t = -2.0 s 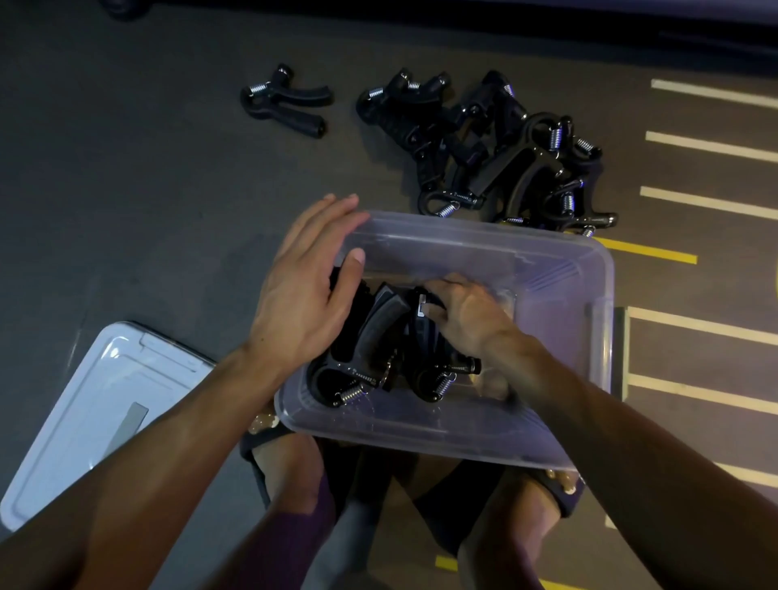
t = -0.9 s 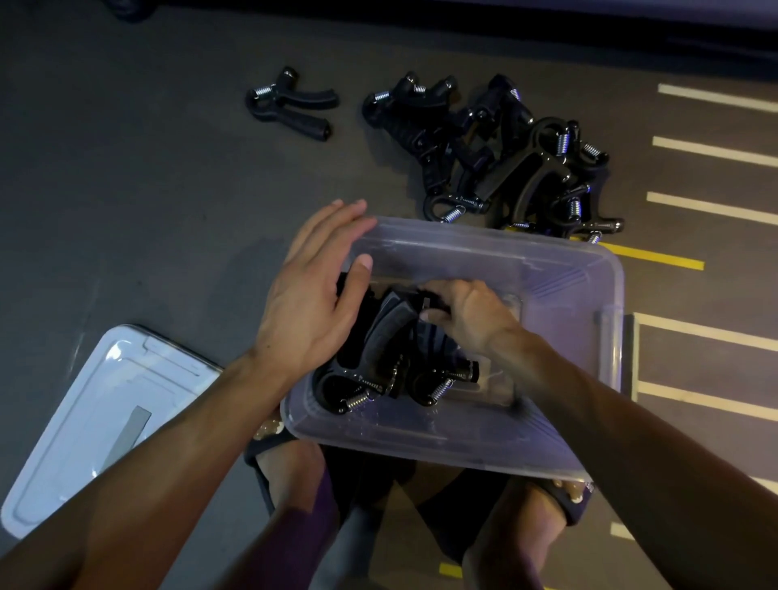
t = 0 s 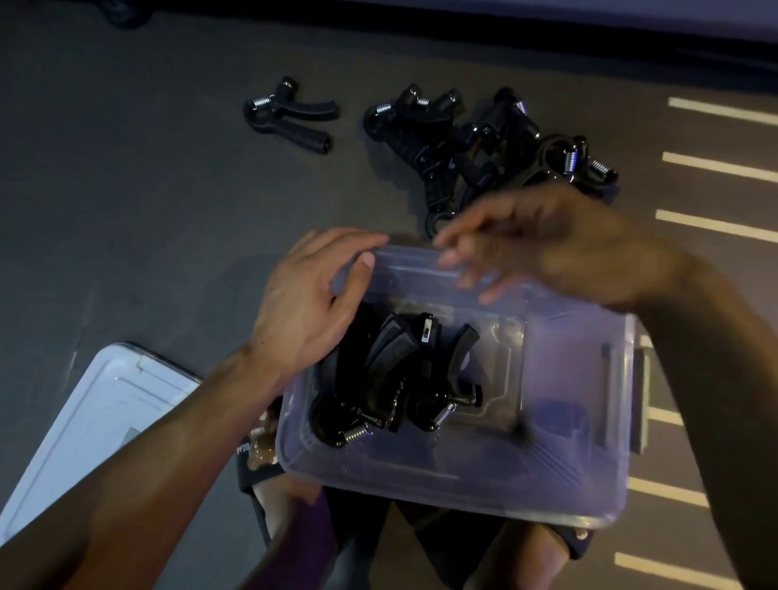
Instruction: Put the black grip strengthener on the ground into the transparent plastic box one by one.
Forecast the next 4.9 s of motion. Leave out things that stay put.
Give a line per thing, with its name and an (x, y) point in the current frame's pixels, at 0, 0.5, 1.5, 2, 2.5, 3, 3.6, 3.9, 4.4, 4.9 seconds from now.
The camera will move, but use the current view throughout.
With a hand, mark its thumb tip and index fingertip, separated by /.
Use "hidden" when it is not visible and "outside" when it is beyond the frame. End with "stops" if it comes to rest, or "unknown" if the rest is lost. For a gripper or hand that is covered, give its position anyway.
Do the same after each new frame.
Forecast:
black grip strengthener: (412, 135) (404, 125) (545, 199) (468, 398) (444, 382) stops
left hand: (363, 252)/(380, 237) (365, 246)/(383, 236) (361, 274)/(366, 234) (355, 290)/(358, 239) (353, 287)/(357, 239) (353, 287)/(356, 237) (354, 286)/(355, 236) (354, 286)/(355, 237) (345, 269)/(358, 236) (299, 190)/(315, 168)
right hand: (463, 256)/(446, 249) (407, 166)/(392, 149) (645, 129)/(634, 98) (469, 336)/(457, 328) (428, 319)/(423, 321) (421, 335)/(432, 315) (418, 336)/(431, 316) (419, 334)/(433, 323) (428, 333)/(436, 298) (429, 205)/(410, 200)

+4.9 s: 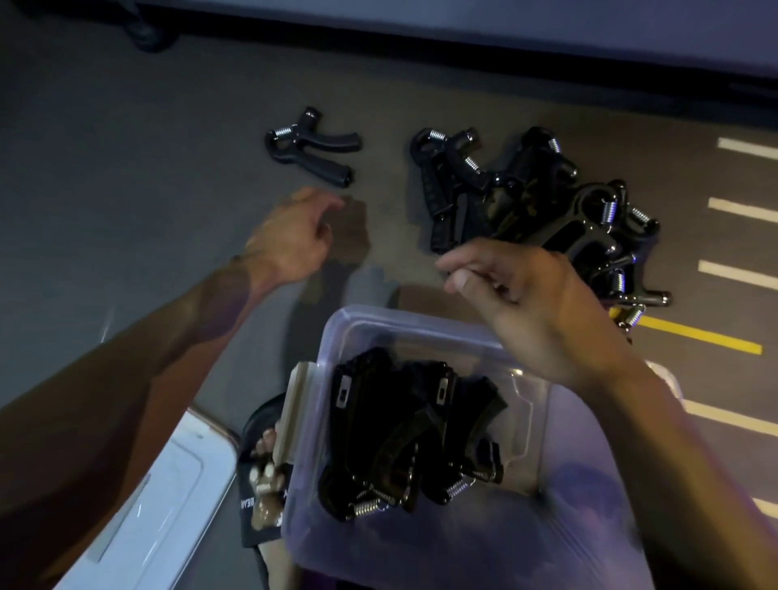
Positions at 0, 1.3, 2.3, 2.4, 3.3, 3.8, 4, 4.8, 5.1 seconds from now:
black grip strengthener: (311, 147) (417, 298) (465, 457) (463, 457) stops
black grip strengthener: (442, 174) (442, 174) (442, 174) (442, 174) (442, 174) (442, 174) (442, 174) (458, 193) (501, 225)
left hand: (318, 232)/(335, 207) (355, 266)/(374, 234) (398, 383)/(405, 328) (400, 382)/(404, 330) (401, 383)/(403, 332) (398, 378)/(401, 325) (396, 343)/(408, 307) stops
right hand: (458, 276)/(438, 268) (579, 303)/(583, 269) (480, 399)/(492, 419) (479, 406)/(491, 421) (456, 448)/(475, 427) (519, 274)/(506, 287) (458, 261)/(446, 242) (454, 194)/(448, 183) (546, 216)/(585, 167)

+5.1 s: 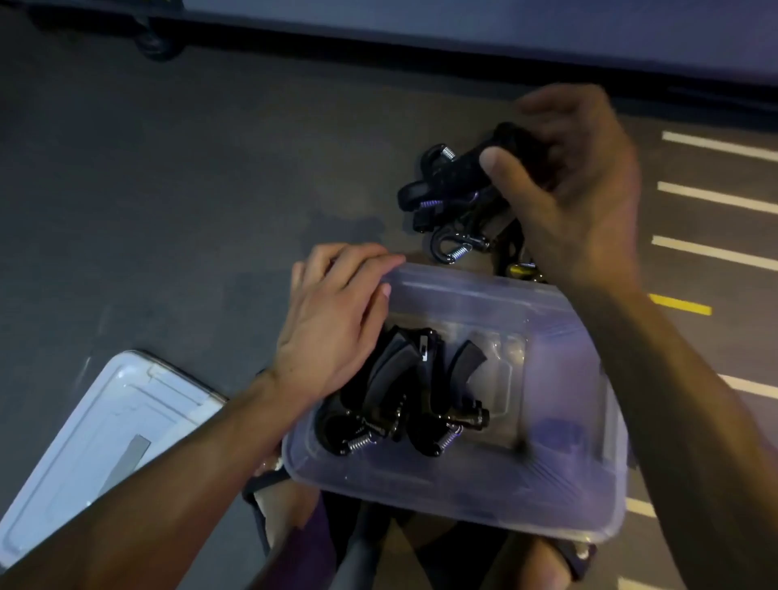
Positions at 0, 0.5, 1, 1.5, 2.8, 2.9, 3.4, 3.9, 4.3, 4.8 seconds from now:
black grip strengthener: (468, 176) (495, 414) (444, 408) (444, 403) stops
black grip strengthener: hidden (442, 185) (442, 185) (442, 185) (442, 185) (442, 185) (442, 185) (439, 183) (483, 183) (462, 402)
left hand: (380, 283)/(393, 258) (381, 287)/(396, 258) (381, 287)/(393, 257) (381, 287)/(392, 255) (383, 286)/(395, 257) (380, 280)/(396, 257) (381, 258)/(401, 255) (378, 259)/(397, 250) (374, 311)/(381, 268) (361, 326)/(374, 280)
right hand: (497, 150)/(526, 114) (506, 338)/(520, 334) (417, 345)/(436, 340) (427, 375)/(426, 317) (427, 375)/(441, 308) (439, 369)/(439, 319) (460, 222)/(447, 203) (445, 189)/(437, 175) (545, 195)/(532, 175) (509, 354)/(491, 368)

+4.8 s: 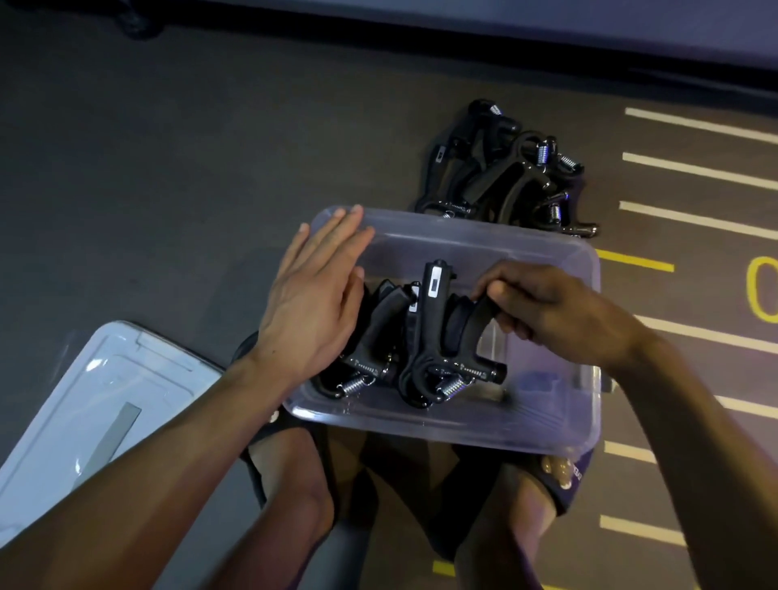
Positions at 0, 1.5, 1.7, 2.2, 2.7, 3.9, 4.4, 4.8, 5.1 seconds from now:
black grip strengthener: (450, 341) (435, 349) (435, 348) (435, 348) (435, 348) hidden hidden hidden hidden
black grip strengthener: (511, 180) (511, 180) (511, 180) (513, 168) (516, 151) (433, 349) stops
left hand: (352, 268)/(363, 226) (398, 310)/(391, 272) (385, 272)/(387, 236) (379, 224)/(389, 200) (379, 226)/(387, 199) (387, 308)/(384, 280) (385, 327)/(394, 274) stops
right hand: (492, 289)/(476, 303) (453, 324)/(457, 290) (486, 246)/(473, 237) (476, 198)/(461, 180) (492, 158)/(491, 135) (411, 294)/(411, 284) (409, 349)/(412, 264) (415, 338)/(413, 264) (413, 337)/(411, 262)

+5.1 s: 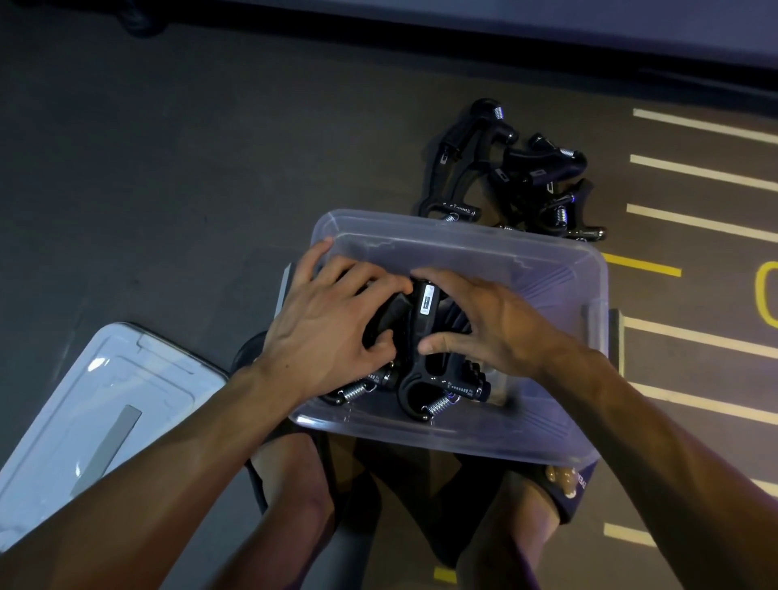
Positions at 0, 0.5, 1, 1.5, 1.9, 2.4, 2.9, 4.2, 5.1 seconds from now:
black grip strengthener: (451, 186) (451, 186) (451, 186) (451, 186) (451, 186) (448, 188) (444, 158) (438, 236) (376, 257)
left hand: (387, 335)/(401, 284) (385, 334)/(399, 283) (398, 330)/(400, 272) (398, 237)/(402, 206) (394, 200)/(392, 205) (388, 196)/(389, 206) (368, 180)/(376, 169) (354, 225)/(351, 198) (348, 227)/(345, 176)
right hand: (417, 343)/(415, 267) (417, 363)/(420, 268) (427, 351)/(430, 254) (488, 174)/(470, 165) (448, 197)/(440, 182) (462, 214)/(450, 192) (443, 181)/(446, 166) (457, 237)/(462, 208) (373, 253)/(394, 244)

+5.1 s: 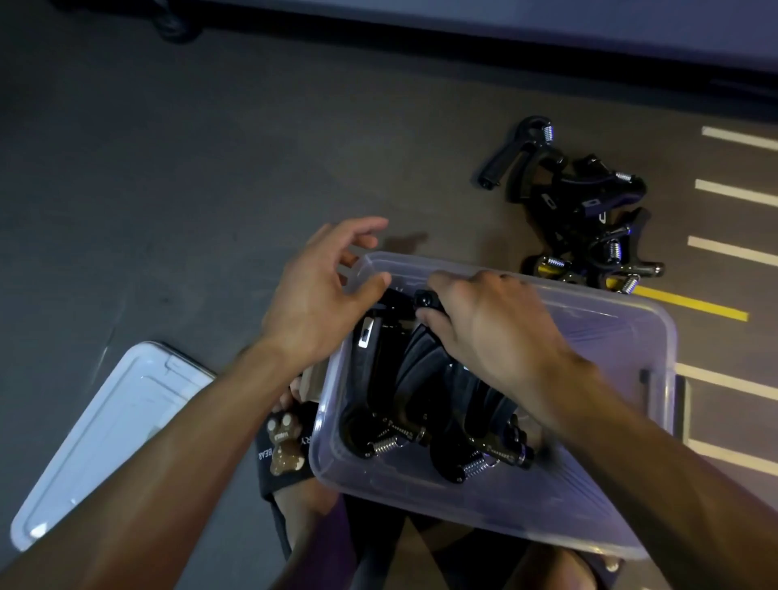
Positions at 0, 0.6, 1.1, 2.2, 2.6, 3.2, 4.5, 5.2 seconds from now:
black grip strengthener: (413, 304) (428, 311) (428, 311) (428, 311) (428, 311) (428, 311) hidden hidden
black grip strengthener: (598, 192) (598, 192) (604, 180) (569, 327) (505, 323) (487, 327) (494, 334) (494, 334)
black grip strengthener: (620, 246) (620, 246) (620, 246) (620, 246) (620, 246) (620, 246) (601, 237) (601, 205)
left hand: (386, 274)/(385, 219) (418, 263)/(424, 246) (434, 232)/(439, 232) (436, 303)/(442, 277) stops
right hand: (412, 305)/(434, 291) (554, 209)/(550, 205) (580, 222)/(568, 201) (633, 342)/(596, 320) (547, 340)/(515, 326) (514, 331)/(489, 318) (542, 225)/(532, 203) (596, 206)/(601, 183)

